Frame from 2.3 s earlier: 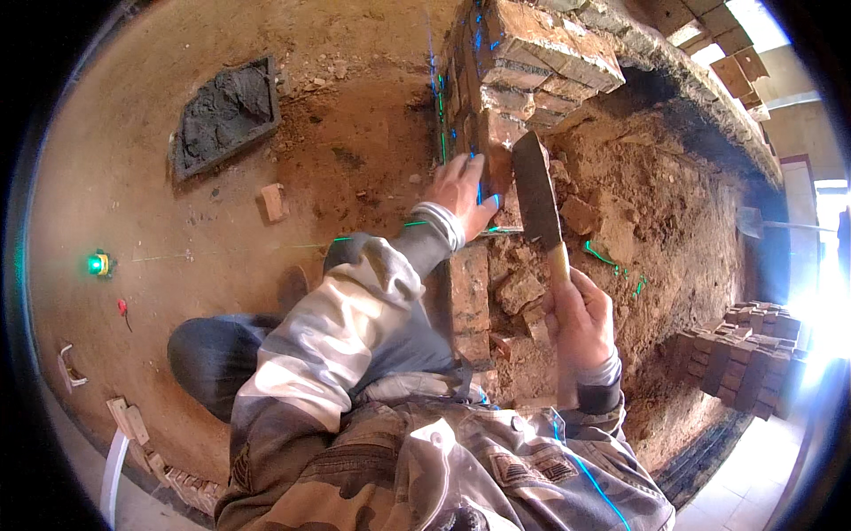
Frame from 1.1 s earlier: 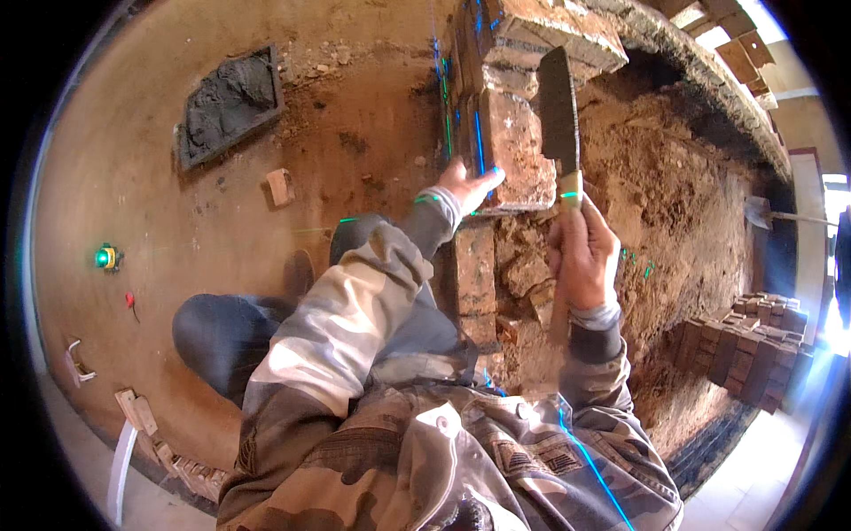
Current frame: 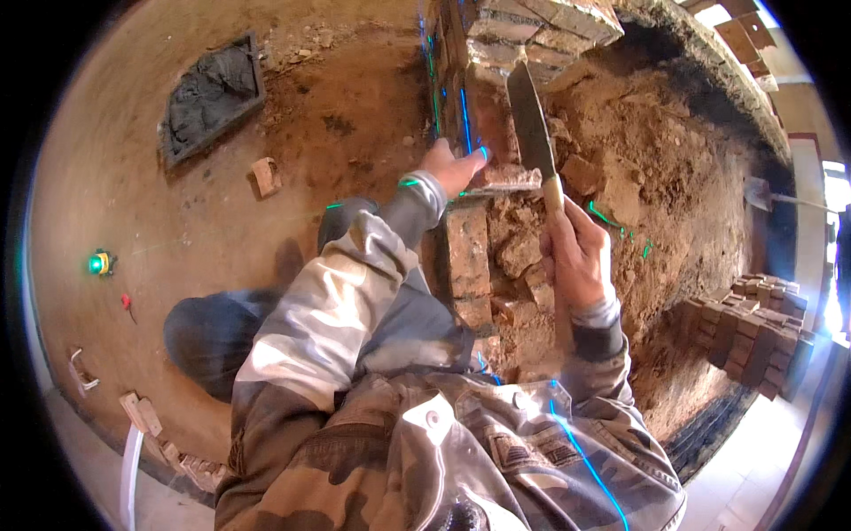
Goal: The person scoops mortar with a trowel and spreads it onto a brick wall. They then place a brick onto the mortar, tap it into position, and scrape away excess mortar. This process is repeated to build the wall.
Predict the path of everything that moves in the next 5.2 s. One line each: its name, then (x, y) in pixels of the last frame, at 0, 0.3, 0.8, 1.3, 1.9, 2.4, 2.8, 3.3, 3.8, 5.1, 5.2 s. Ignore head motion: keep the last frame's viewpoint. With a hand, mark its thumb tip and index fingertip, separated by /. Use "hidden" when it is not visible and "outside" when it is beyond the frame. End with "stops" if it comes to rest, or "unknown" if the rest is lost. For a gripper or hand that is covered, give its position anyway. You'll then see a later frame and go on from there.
brick trowel with wooden handle: (537, 139) (544, 138) (557, 245) (532, 219) (576, 148) (541, 114) (549, 111) (543, 105) (556, 113) (452, 207) (449, 196)
left hand: (479, 153)/(461, 152) (481, 153)/(464, 151) (461, 132)/(429, 130) (330, 194)/(332, 201) (422, 201)/(413, 195) (495, 179)/(463, 152) (498, 182)/(470, 156) (499, 182)/(471, 162) (490, 161)/(483, 161) (304, 109)/(310, 114) (318, 99)/(325, 98)
right hand: (559, 220)/(551, 202) (559, 225)/(550, 211) (599, 284)/(612, 273) (585, 260)/(594, 243) (587, 215)/(566, 241) (569, 171)/(550, 187) (564, 175)/(546, 191) (559, 176)/(542, 187) (572, 185)/(553, 197) (446, 268)/(451, 283) (439, 246)/(443, 260)

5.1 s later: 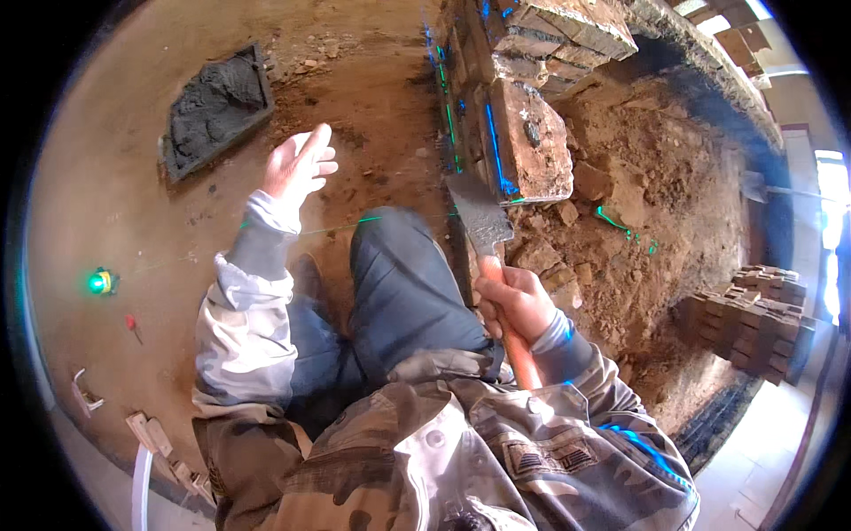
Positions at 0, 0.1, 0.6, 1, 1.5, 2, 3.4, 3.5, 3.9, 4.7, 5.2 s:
brick trowel with wooden handle: (483, 223) (478, 212) (466, 105) (471, 206) (657, 96) (680, 132) (577, 236) (584, 214) (564, 181) (525, 248) (555, 249)
left hand: (330, 126)/(331, 130) (348, 116)/(348, 113) (328, 125)/(318, 112) (322, 130)/(312, 116) (341, 160)/(326, 151) (465, 195)/(438, 185) (494, 187)/(464, 182) (498, 187)/(479, 186) (498, 188)/(483, 187) (374, 224)/(371, 228) (409, 250)/(405, 249)
right hand: (480, 283)/(485, 296) (471, 261)/(475, 275) (453, 140)/(455, 151) (472, 249)/(478, 265) (626, 221)/(595, 231) (650, 201)/(605, 195) (564, 294)/(564, 289) (554, 278)/(559, 269) (534, 237)/(540, 232) (551, 284)/(560, 285) (559, 288)/(556, 299)

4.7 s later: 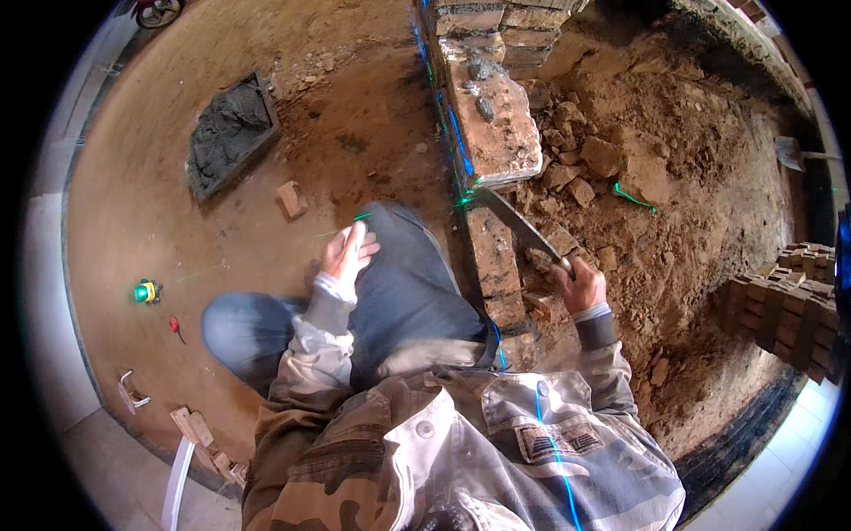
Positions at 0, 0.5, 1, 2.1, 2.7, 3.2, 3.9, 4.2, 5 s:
brick trowel with wooden handle: (524, 231) (561, 230) (581, 207) (270, 96) (271, 118) (240, 125) (320, 148) (459, 130) (555, 89)
left hand: (358, 221)/(365, 225) (400, 242)/(400, 242) (438, 246)/(437, 248) (238, 234)/(239, 214) (201, 232)/(210, 212) (223, 229)/(233, 210) (246, 255)/(245, 244) (250, 266)/(245, 256) (264, 273)/(254, 267)
right hand: (554, 268)/(567, 269) (567, 273)/(567, 285) (576, 264)/(568, 279) (289, 103)/(300, 95) (279, 127)/(295, 128) (253, 129)/(263, 142) (353, 175)/(368, 207) (494, 202)/(497, 232) (584, 187)/(591, 149)

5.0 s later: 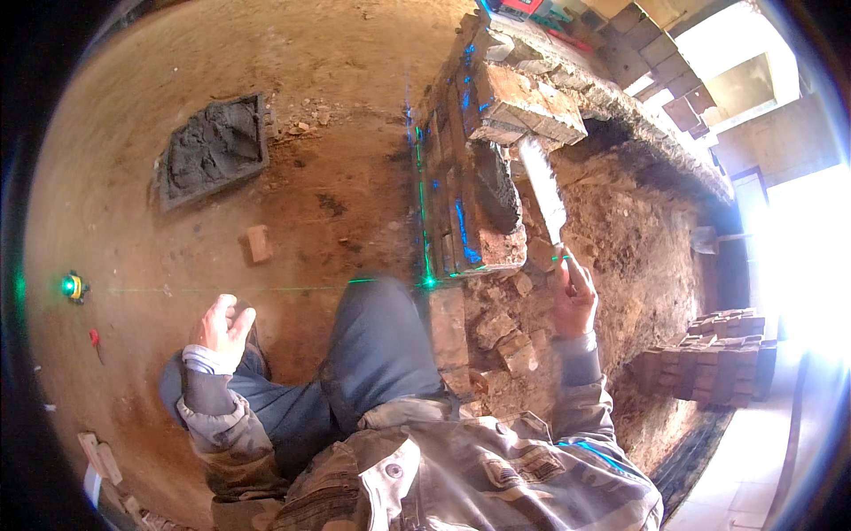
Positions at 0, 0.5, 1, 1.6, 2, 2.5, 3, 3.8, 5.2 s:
brick trowel with wooden handle: (548, 206) (526, 180) (547, 229) (552, 245) (570, 225) (556, 149) (543, 129) (477, 263) (492, 261)
left hand: (249, 313)/(233, 303) (256, 314)/(237, 299) (266, 310)/(249, 296) (267, 312)/(249, 296) (263, 320)/(245, 303) (263, 334)/(242, 313) (268, 328)/(248, 308) (269, 319)/(251, 299) (285, 308)/(269, 291)
right hand: (556, 280)/(565, 253) (577, 235)/(571, 217) (612, 275)/(603, 254) (627, 280)/(614, 255) (638, 221)/(631, 206) (592, 132)/(590, 123) (599, 119)/(601, 108) (543, 282)/(522, 259) (471, 311)/(479, 316)

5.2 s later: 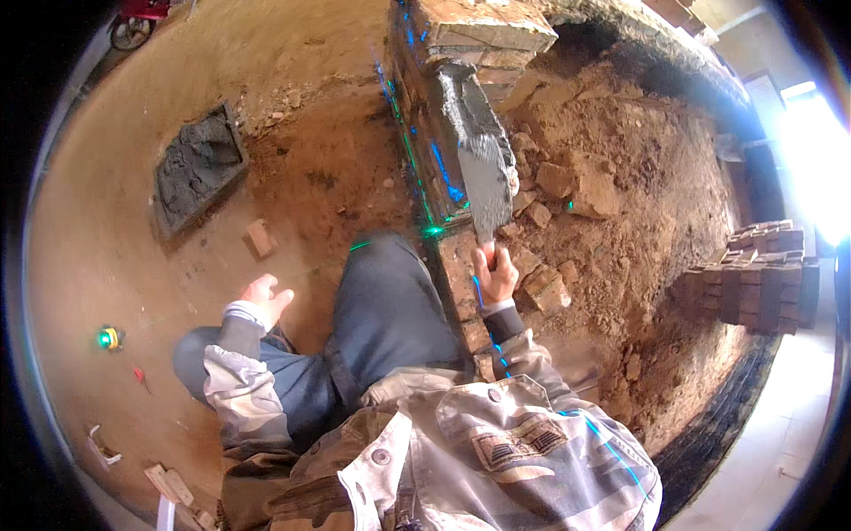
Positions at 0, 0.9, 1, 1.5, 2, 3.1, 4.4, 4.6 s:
brick trowel with wooden handle: (487, 196) (504, 150) (508, 137) (506, 203) (519, 187) (513, 268) (523, 505) (525, 499)
left hand: (287, 295)/(270, 283) (263, 330)/(250, 322) (264, 334)/(251, 326) (291, 311)/(277, 298) (368, 245)/(357, 235) (424, 311)/(420, 299) (599, 454)/(598, 423) (602, 435)/(598, 420)
right hand: (476, 254)/(487, 258) (524, 187)/(530, 196) (527, 178)/(533, 191) (498, 254)/(502, 263) (523, 236)/(503, 254) (487, 321)/(495, 317) (501, 495)/(496, 498) (498, 492)/(495, 494)

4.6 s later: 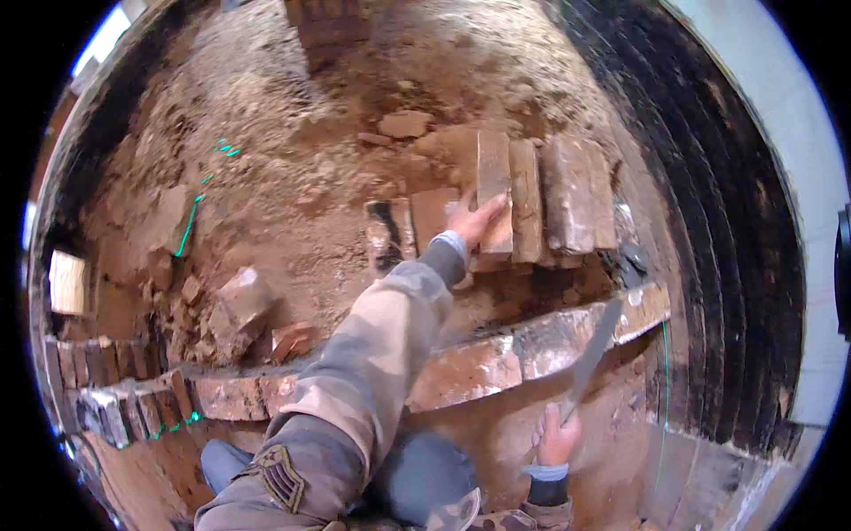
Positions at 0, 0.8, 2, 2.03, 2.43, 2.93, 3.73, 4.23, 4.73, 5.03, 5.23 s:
brick trowel with wooden handle: (592, 356) hidden (248, 452) (244, 442) (207, 441) (149, 368) (144, 298) (173, 306) (153, 324) (145, 317) (135, 320)
red brick with white stains: (489, 189) hidden (91, 423) (90, 422) hidden hidden (99, 422) (107, 406) (107, 407) (98, 405) (105, 397)
left hand: (499, 200)/(481, 196) (171, 522)/(117, 450) (102, 424)/(81, 380) (102, 425)/(82, 380) unknown
right hand: (552, 406)/(555, 411) (370, 438)/(395, 459) (317, 521)/outside (318, 520)/outside (279, 517)/outside (208, 446)/(222, 459) (174, 350)/(186, 349) (206, 356)/(220, 356) (186, 366)/(196, 368) (178, 357)/(188, 358) (167, 355)/(177, 357)

